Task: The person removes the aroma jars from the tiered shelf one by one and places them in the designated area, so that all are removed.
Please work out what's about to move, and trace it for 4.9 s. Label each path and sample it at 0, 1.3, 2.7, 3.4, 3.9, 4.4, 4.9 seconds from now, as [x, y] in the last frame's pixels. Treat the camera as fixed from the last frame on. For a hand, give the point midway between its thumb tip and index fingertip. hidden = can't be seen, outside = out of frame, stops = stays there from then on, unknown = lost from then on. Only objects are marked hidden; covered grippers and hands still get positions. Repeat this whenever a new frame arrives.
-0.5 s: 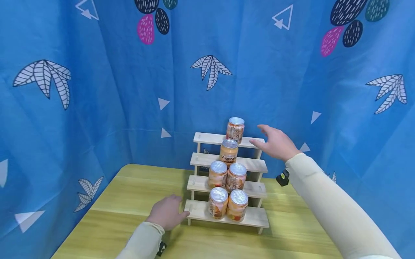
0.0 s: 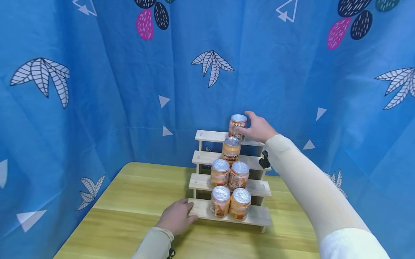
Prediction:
orange patterned jar with silver lid: [237, 127] [243, 123] [266, 128] [280, 133] [287, 136] [289, 145] [288, 155]
right hand: [241, 120] [242, 119] [265, 121] [278, 126] [285, 130] [288, 138] [286, 149]

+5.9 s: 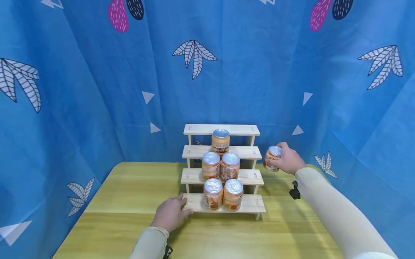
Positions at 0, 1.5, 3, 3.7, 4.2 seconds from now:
orange patterned jar with silver lid: [273, 158] [270, 172] [267, 175] stops
right hand: [271, 154] [269, 169] [271, 160] [267, 146] [266, 138]

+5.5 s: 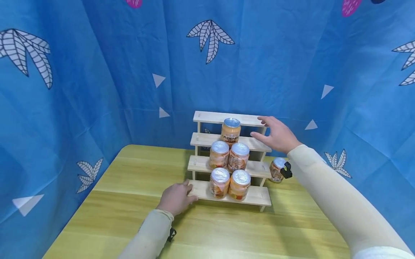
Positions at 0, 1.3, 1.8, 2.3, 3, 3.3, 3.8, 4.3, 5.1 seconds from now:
yellow-orange jar with silver lid: [231, 131] [231, 131] [231, 130] [231, 130] [239, 129] [243, 129] [252, 130] [256, 131] [266, 133]
right hand: [254, 126] [233, 128] [231, 128] [231, 127] [238, 126] [243, 125] [251, 125] [255, 126] [266, 127]

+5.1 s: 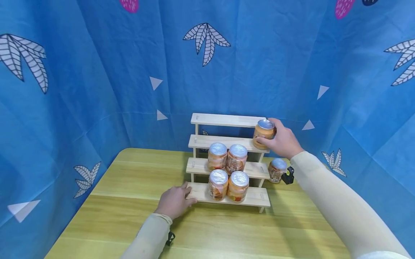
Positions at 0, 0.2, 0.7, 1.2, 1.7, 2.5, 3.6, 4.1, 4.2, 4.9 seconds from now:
yellow-orange jar with silver lid: [263, 134] [267, 134] [277, 135] [285, 139] [292, 146] [295, 154] [297, 162] [297, 167] [296, 168] [296, 172]
right hand: [263, 128] [267, 128] [276, 129] [285, 134] [291, 141] [294, 150] [296, 159] [295, 164] [295, 165] [295, 167]

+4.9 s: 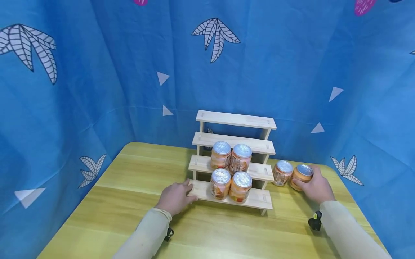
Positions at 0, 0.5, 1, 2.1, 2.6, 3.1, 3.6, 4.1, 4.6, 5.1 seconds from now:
yellow-orange jar with silver lid: [301, 177] [298, 175] [297, 177] [287, 181] stops
right hand: [300, 171] [298, 173] [301, 171] [296, 151] [288, 148] [280, 146] [272, 146] [267, 147] [263, 148] [255, 149]

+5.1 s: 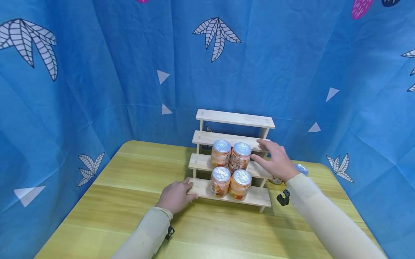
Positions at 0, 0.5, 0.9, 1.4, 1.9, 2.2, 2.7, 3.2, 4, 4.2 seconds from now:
peach patterned jar with silver lid: [240, 156] [240, 156] [240, 156] [240, 156] [240, 156] [241, 156] [245, 156] [251, 157] [261, 158] [264, 158]
right hand: [255, 147] [249, 149] [244, 152] [238, 152] [238, 152] [239, 152] [243, 151] [248, 152] [259, 151] [263, 151]

